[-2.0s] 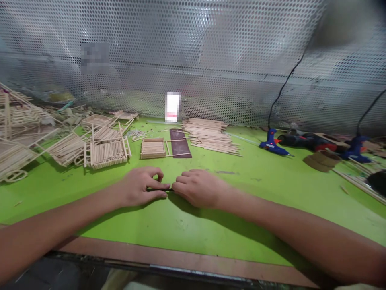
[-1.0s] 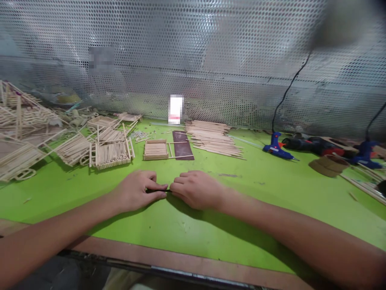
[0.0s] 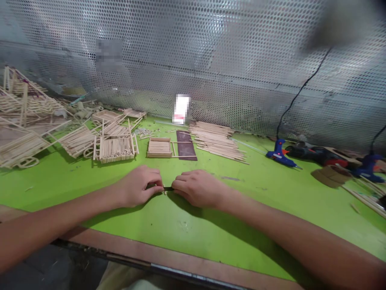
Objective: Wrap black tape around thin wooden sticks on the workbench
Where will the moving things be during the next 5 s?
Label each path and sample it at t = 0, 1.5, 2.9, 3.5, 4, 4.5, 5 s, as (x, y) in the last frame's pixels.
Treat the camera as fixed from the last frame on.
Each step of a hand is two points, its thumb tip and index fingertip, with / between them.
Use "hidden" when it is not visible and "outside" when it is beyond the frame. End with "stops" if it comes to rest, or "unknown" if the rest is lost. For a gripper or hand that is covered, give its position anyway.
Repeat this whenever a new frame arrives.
red and black utility knife: (169, 188) (170, 189) (167, 188) (169, 188) (166, 182) (191, 156) (189, 166)
short thin wooden stick: (165, 193) (166, 192) (165, 190) (166, 191) (161, 185) (186, 148) (186, 165)
left hand: (163, 187)/(158, 191) (168, 188)/(167, 187) (162, 190)/(164, 187) (163, 187)/(159, 190) (160, 171)/(160, 174) (191, 151)/(187, 164) (186, 165)/(182, 176)
right hand: (174, 191)/(176, 191) (178, 192)/(178, 192) (175, 191)/(176, 191) (177, 192)/(177, 192) (174, 182)/(175, 183) (192, 158)/(190, 157) (189, 169)/(188, 172)

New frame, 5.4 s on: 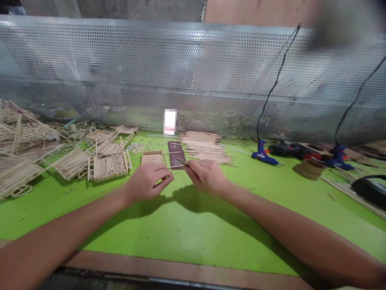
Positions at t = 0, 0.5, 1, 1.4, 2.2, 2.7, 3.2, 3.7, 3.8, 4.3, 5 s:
red and black utility knife: (183, 164) (188, 175) (192, 190) (192, 177) (180, 200) stops
short thin wooden stick: (169, 176) (175, 183) (178, 181) (176, 184) (178, 203) (178, 201) (178, 202) (177, 203) (177, 204) stops
left hand: (173, 179)/(172, 182) (178, 189)/(173, 189) (181, 189)/(178, 177) (181, 191)/(178, 183) (183, 210)/(177, 200) (178, 204)/(179, 199) (179, 205)/(178, 200) (179, 206)/(177, 200) (179, 207)/(176, 200) (177, 208)/(177, 201) (176, 200)/(170, 204)
right hand: (185, 168)/(186, 171) (175, 177)/(182, 185) (173, 178)/(181, 187) (194, 176)/(195, 180) (191, 202)/(187, 200) (191, 202)/(187, 201) (190, 203)/(187, 204) (191, 206)/(190, 207) stops

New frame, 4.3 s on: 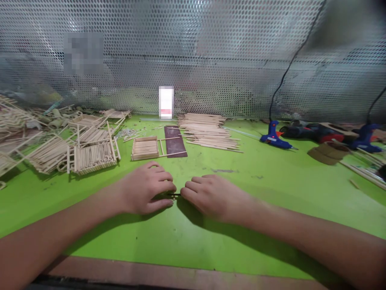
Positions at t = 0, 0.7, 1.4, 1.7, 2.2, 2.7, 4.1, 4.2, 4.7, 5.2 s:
left hand: (173, 201)/(174, 193) (172, 192)/(165, 196) (166, 189)/(163, 196) (167, 192)/(163, 194) (172, 198)/(174, 193) (174, 198)/(174, 194) (168, 206)/(178, 195) (168, 206)/(177, 195) (172, 201)/(176, 193) (166, 207)/(170, 188)
right hand: (190, 197)/(188, 199) (191, 196)/(188, 198) (188, 197)/(187, 199) (186, 195)/(185, 197) (189, 196)/(186, 197) (188, 196)/(188, 198) (187, 198)/(187, 201) (186, 199)/(187, 201) (187, 198)/(187, 200) (180, 198)/(179, 198)

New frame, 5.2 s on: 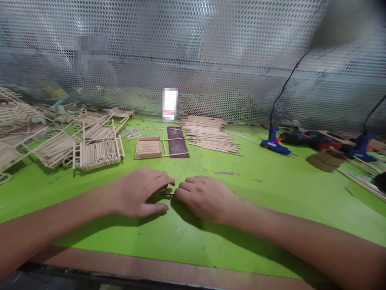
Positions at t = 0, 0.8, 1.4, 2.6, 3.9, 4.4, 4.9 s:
red and black utility knife: (171, 195) (169, 193) (167, 192) (168, 193) (172, 190) (183, 168) (184, 169)
short thin wooden stick: (170, 197) (167, 196) hidden (167, 197) (166, 200) (168, 185) (166, 176)
left hand: (168, 206)/(172, 187) (165, 200)/(170, 192) (167, 197)/(169, 190) (163, 201)/(170, 190) (165, 197)/(166, 195) (166, 184)/(168, 186) (163, 178)/(164, 178)
right hand: (181, 198)/(180, 198) (178, 195)/(175, 195) (175, 195)/(173, 193) (177, 197)/(174, 196) (178, 189)/(179, 191) (187, 169)/(192, 173) (187, 169)/(191, 172)

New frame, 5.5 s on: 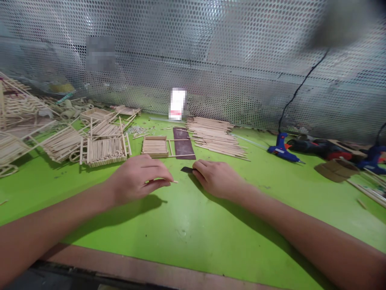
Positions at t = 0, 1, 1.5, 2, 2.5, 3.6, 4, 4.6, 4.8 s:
red and black utility knife: (189, 170) hidden hidden hidden hidden (178, 203) (175, 203) (174, 200) (175, 198)
short thin wooden stick: (174, 182) (170, 205) (172, 203) (172, 205) (172, 205) (174, 207) (170, 208) (169, 199) (171, 204)
left hand: (172, 184)/(172, 183) (167, 197)/(181, 191) (171, 195)/(176, 195) (163, 198)/(170, 203) (162, 199)/(169, 204) (170, 204)/(161, 212) (165, 206)/(158, 212) (159, 199)/(166, 195) (169, 201)/(171, 195)
right hand: (193, 172)/(196, 175) (184, 201)/(184, 202) (183, 201)/(183, 203) (185, 203)/(184, 205) (185, 207)/(185, 207) (187, 204)/(187, 207) (183, 204)/(183, 210) (179, 201)/(182, 204) (180, 199)/(182, 201)

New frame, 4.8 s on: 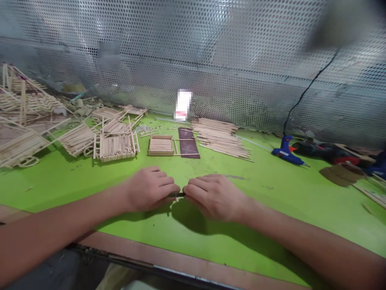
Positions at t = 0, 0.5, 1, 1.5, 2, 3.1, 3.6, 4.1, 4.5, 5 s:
red and black utility knife: (180, 194) (185, 173) (216, 170) (216, 170) (216, 170) (216, 170) (216, 170) (214, 169) stops
short thin wooden stick: (177, 199) (177, 197) (178, 196) (181, 193) (180, 194) hidden (173, 182) (179, 197) (182, 198) (183, 198)
left hand: (175, 195)/(177, 191) (176, 188)/(169, 194) (179, 198)/(167, 201) (183, 192)/(170, 204) (183, 195)/(168, 206) (171, 188)/(164, 193) (171, 183)/(170, 187) (178, 192)/(186, 197) (169, 178)/(177, 182) (182, 195)/(179, 196)
right hand: (185, 194)/(187, 196) (191, 175)/(191, 178) (181, 190)/(187, 196) (181, 189)/(185, 203) (183, 191)/(189, 204) (154, 158)/(158, 164) (170, 147)/(174, 154) (214, 170)/(210, 166) (209, 171)/(207, 168) (209, 171)/(206, 168)

